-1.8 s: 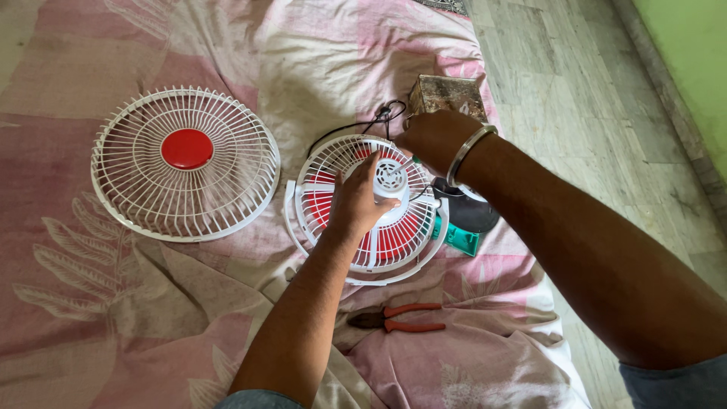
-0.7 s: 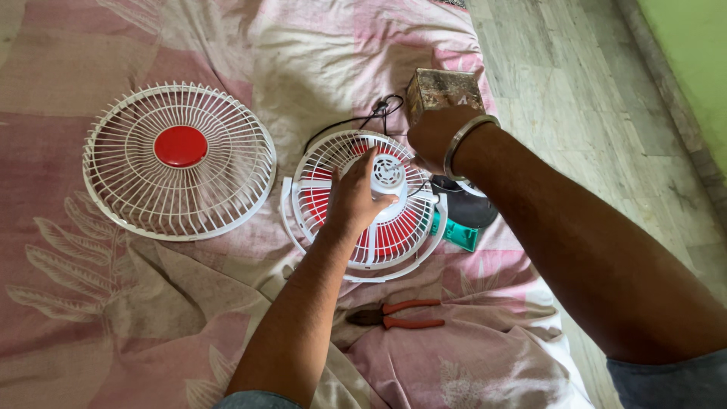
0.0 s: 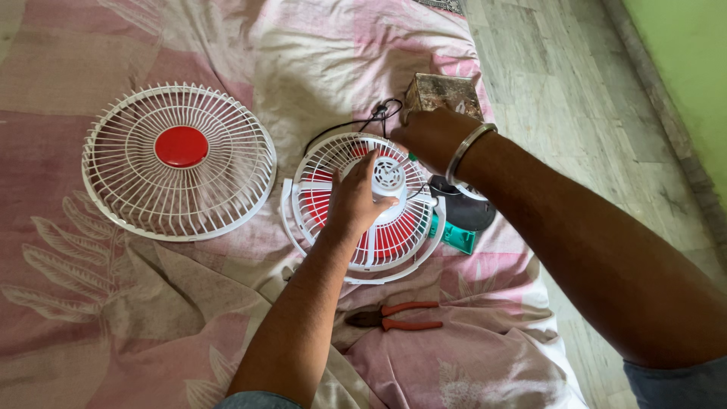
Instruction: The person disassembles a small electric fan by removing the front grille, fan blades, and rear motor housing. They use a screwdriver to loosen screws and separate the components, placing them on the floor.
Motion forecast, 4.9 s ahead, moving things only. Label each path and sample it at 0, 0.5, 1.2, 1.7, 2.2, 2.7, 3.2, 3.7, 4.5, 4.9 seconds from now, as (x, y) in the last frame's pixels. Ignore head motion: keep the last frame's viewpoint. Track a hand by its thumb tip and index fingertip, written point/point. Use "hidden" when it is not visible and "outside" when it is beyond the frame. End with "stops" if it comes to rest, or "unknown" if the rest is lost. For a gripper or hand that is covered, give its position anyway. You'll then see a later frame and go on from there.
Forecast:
right hand: (410, 157)/(405, 144) (408, 162)/(406, 155) (415, 167)/(424, 161) (412, 166)/(423, 153) (413, 157)/(423, 145) (415, 159)/(419, 143) (426, 152)/(417, 146) (429, 150)/(416, 147) (418, 158)/(406, 148) (426, 159)/(412, 147)

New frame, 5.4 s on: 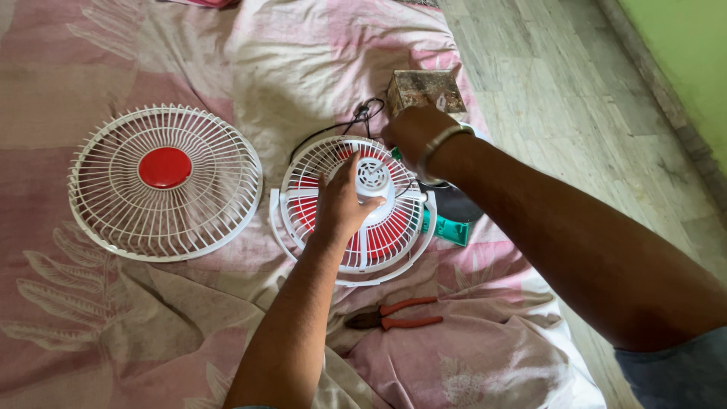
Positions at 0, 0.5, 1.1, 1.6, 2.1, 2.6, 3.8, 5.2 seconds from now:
white fan head with red blades: (352, 204) (353, 205) (354, 206) (353, 205) (351, 204) hidden (353, 204) (378, 198)
green-handled screwdriver: (394, 155) (397, 159) (389, 164) (390, 164) (385, 165) hidden hidden (453, 260)
right hand: (403, 148)/(389, 147) (402, 159)/(398, 153) (401, 154)/(403, 156) (401, 162)/(405, 157) (405, 169)/(408, 164) (393, 165)/(392, 161) (400, 179)/(400, 161) (448, 259)/(450, 251)

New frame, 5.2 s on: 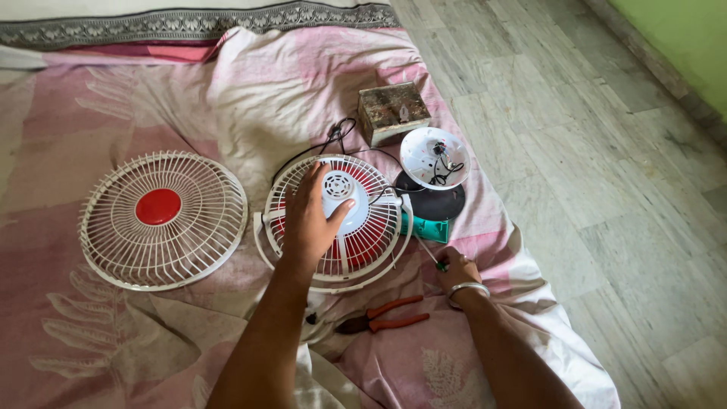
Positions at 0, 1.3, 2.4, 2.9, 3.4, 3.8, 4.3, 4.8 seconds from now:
green-handled screwdriver: (437, 264) hidden (444, 278) stops
left hand: (354, 202)/(324, 164) (271, 252)/(254, 242) (275, 262)/(258, 251) (274, 253)/(264, 241) (276, 251)/(266, 237) (277, 255)/(259, 240) stops
right hand: (437, 263)/(439, 255) (400, 276)/(406, 242) (389, 285)/(389, 253) (390, 270)/(391, 238) (382, 272)/(391, 231) stops

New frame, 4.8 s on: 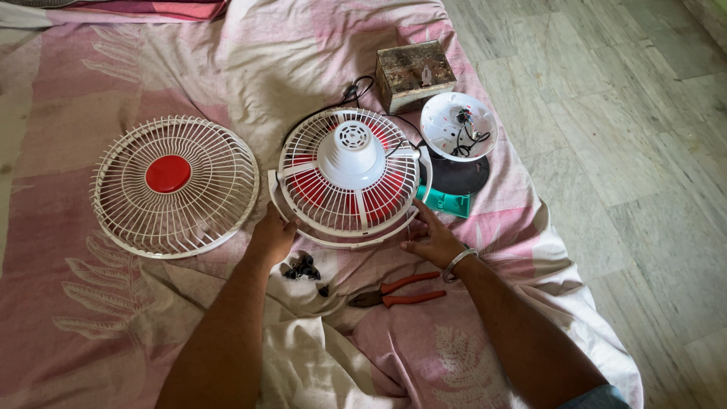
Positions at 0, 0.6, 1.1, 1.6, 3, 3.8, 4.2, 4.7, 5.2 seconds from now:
white fan head with red blades: (350, 173) (349, 171) (350, 166) (345, 166) (340, 158) (342, 160) (342, 160) (339, 160) (328, 128)
round white and red fan base with wiring: (459, 126) (459, 126) (459, 126) (459, 126) (459, 126) (489, 138) (488, 116) (486, 126) (483, 118)
left hand: (296, 221)/(278, 204) (294, 217)/(283, 203) (293, 206)/(286, 198) (290, 214)/(281, 201) (332, 234)/(333, 194) (332, 235)/(335, 196) (330, 236)/(336, 198) (342, 236)/(341, 224) (299, 171)/(291, 167)
right hand: (401, 248)/(413, 197) (402, 249)/(415, 197) (403, 241)/(418, 191) (421, 209)/(432, 188) (399, 197)/(410, 164) (474, 164)/(497, 138) (469, 157)/(481, 148) (469, 161)/(481, 151) (471, 154)/(486, 145)

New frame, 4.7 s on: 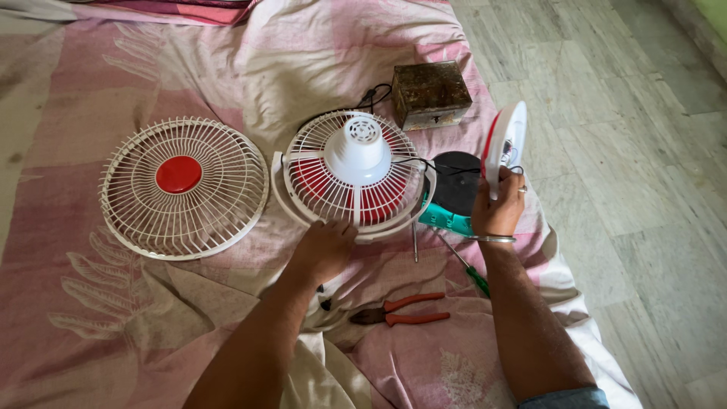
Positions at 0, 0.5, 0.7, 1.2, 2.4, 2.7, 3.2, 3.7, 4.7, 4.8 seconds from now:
white fan head with red blades: (353, 172) (346, 142) (341, 147) (329, 165) (333, 242) (324, 243) (322, 199) (295, 163) (290, 178) (288, 179)
round white and red fan base with wiring: (504, 148) (502, 140) (529, 133) (527, 142) (462, 134) (460, 142) (478, 128) (490, 131) (428, 167) (420, 172)
left hand: (350, 249)/(351, 236) (314, 183)/(307, 178) (307, 183)/(284, 185) (213, 159)/(235, 193) (242, 191)/(233, 211) (236, 192)/(225, 169) (296, 125)/(310, 78) (235, 104)/(250, 87) (321, 238)/(350, 208) (311, 228)/(342, 203)
right hand: (485, 182)/(498, 173) (487, 175)/(503, 168) (504, 168)/(521, 163) (507, 171)/(524, 166) (477, 182)/(484, 168) (469, 183)/(478, 169) (484, 173)/(496, 158) (479, 173)/(489, 159) (420, 203)/(426, 186) (412, 208)/(418, 191)

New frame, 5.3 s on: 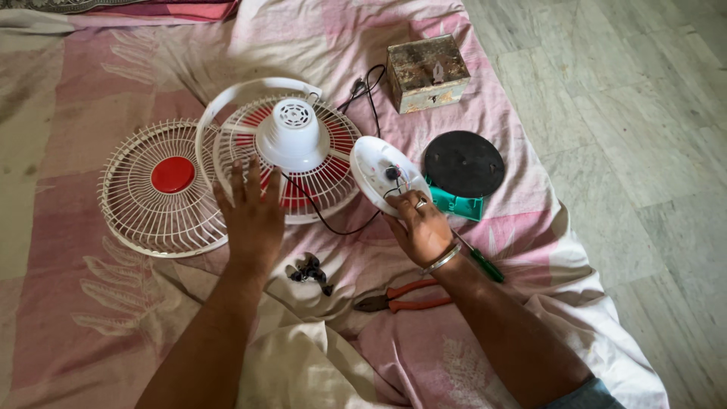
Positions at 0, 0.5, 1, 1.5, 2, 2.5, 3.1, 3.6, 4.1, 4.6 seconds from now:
round white and red fan base with wiring: (389, 176) (390, 177) (395, 201) (371, 206) (381, 202) (381, 191) (371, 202) (357, 210) stops
left hand: (283, 206)/(275, 172) (318, 215)/(318, 203) (392, 259)/(383, 220) (361, 238)/(355, 221) (348, 235)/(353, 224) (353, 225)/(352, 213) (332, 221)/(334, 208) (323, 221)/(321, 216) (312, 258)/(305, 251) (321, 276)/(312, 263)
right hand: (388, 217)/(389, 199) (394, 207)/(406, 190) (385, 225)/(397, 205) (399, 242)/(397, 219) (424, 205)/(420, 203) (424, 205)/(420, 200) (406, 238)/(410, 230) (394, 312)/(398, 287) (378, 276)/(382, 262) (377, 275)/(379, 261)

